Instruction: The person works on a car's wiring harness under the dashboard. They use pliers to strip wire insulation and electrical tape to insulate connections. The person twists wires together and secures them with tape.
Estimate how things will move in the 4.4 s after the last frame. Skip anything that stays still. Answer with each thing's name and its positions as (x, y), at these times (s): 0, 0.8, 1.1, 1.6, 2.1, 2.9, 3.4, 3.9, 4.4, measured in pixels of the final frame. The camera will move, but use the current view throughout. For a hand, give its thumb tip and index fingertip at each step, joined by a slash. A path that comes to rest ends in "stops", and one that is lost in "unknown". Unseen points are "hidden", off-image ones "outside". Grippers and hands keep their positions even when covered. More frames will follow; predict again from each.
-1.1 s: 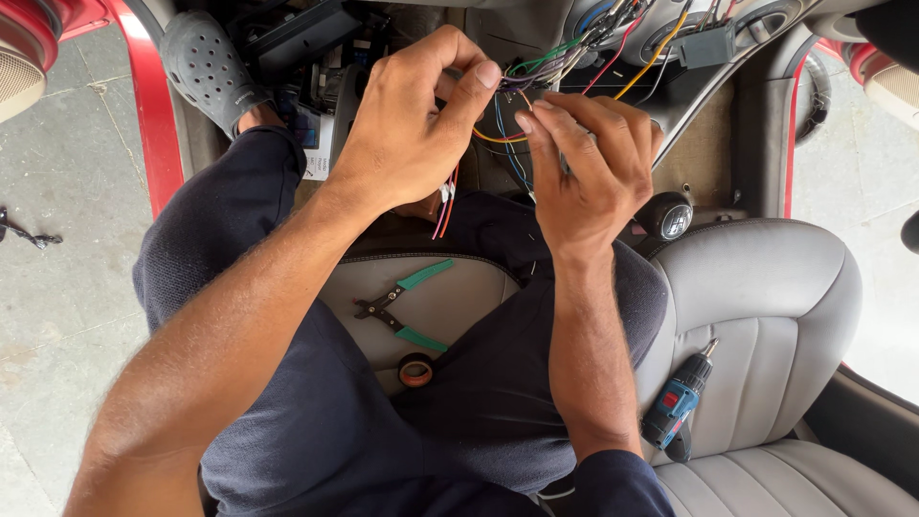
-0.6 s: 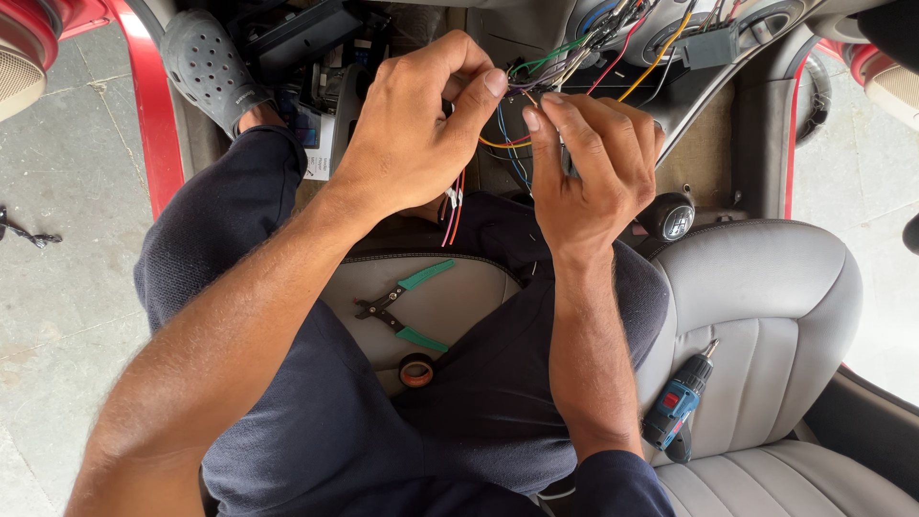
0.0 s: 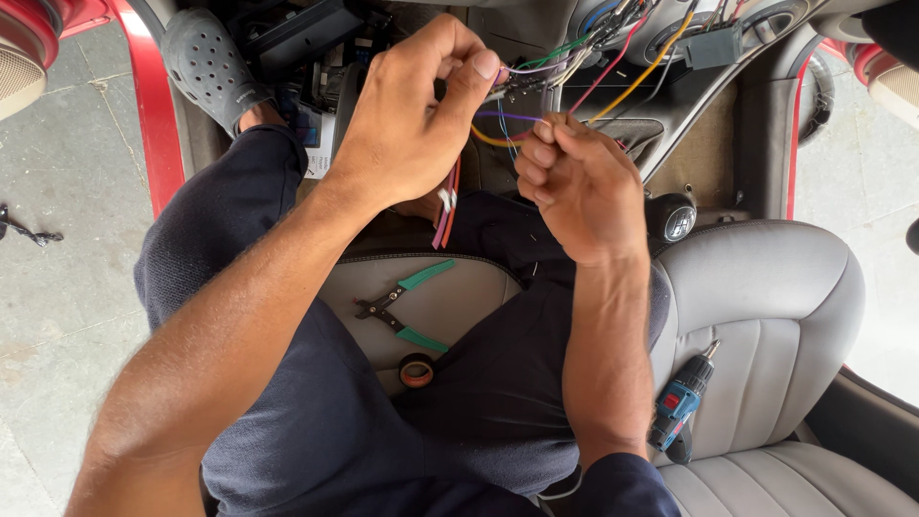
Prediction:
multicolored wiring harness: (495, 121) (496, 140) (490, 139) (454, 107) (454, 114) (459, 120) (456, 125) (493, 142) (540, 131)
roll of black electrical tape with orange core: (415, 371) (415, 371) (415, 371) (415, 371) (402, 363) (387, 353) (389, 366) (519, 210) (527, 178)
left hand: (490, 60)/(484, 68) (501, 117)/(502, 115) (501, 116)/(504, 106) (468, 53)/(459, 67) (478, 54)/(475, 70) (486, 69)/(478, 61) (487, 66)/(477, 42) (520, 177)/(534, 151) (524, 163)/(539, 138)
right hand: (567, 126)/(548, 139) (519, 124)/(535, 114) (555, 124)/(570, 114) (529, 167)/(560, 145) (415, 356)/(419, 359) (392, 349)/(401, 328) (384, 347)/(398, 339) (530, 184)/(540, 168) (543, 155)/(553, 138)

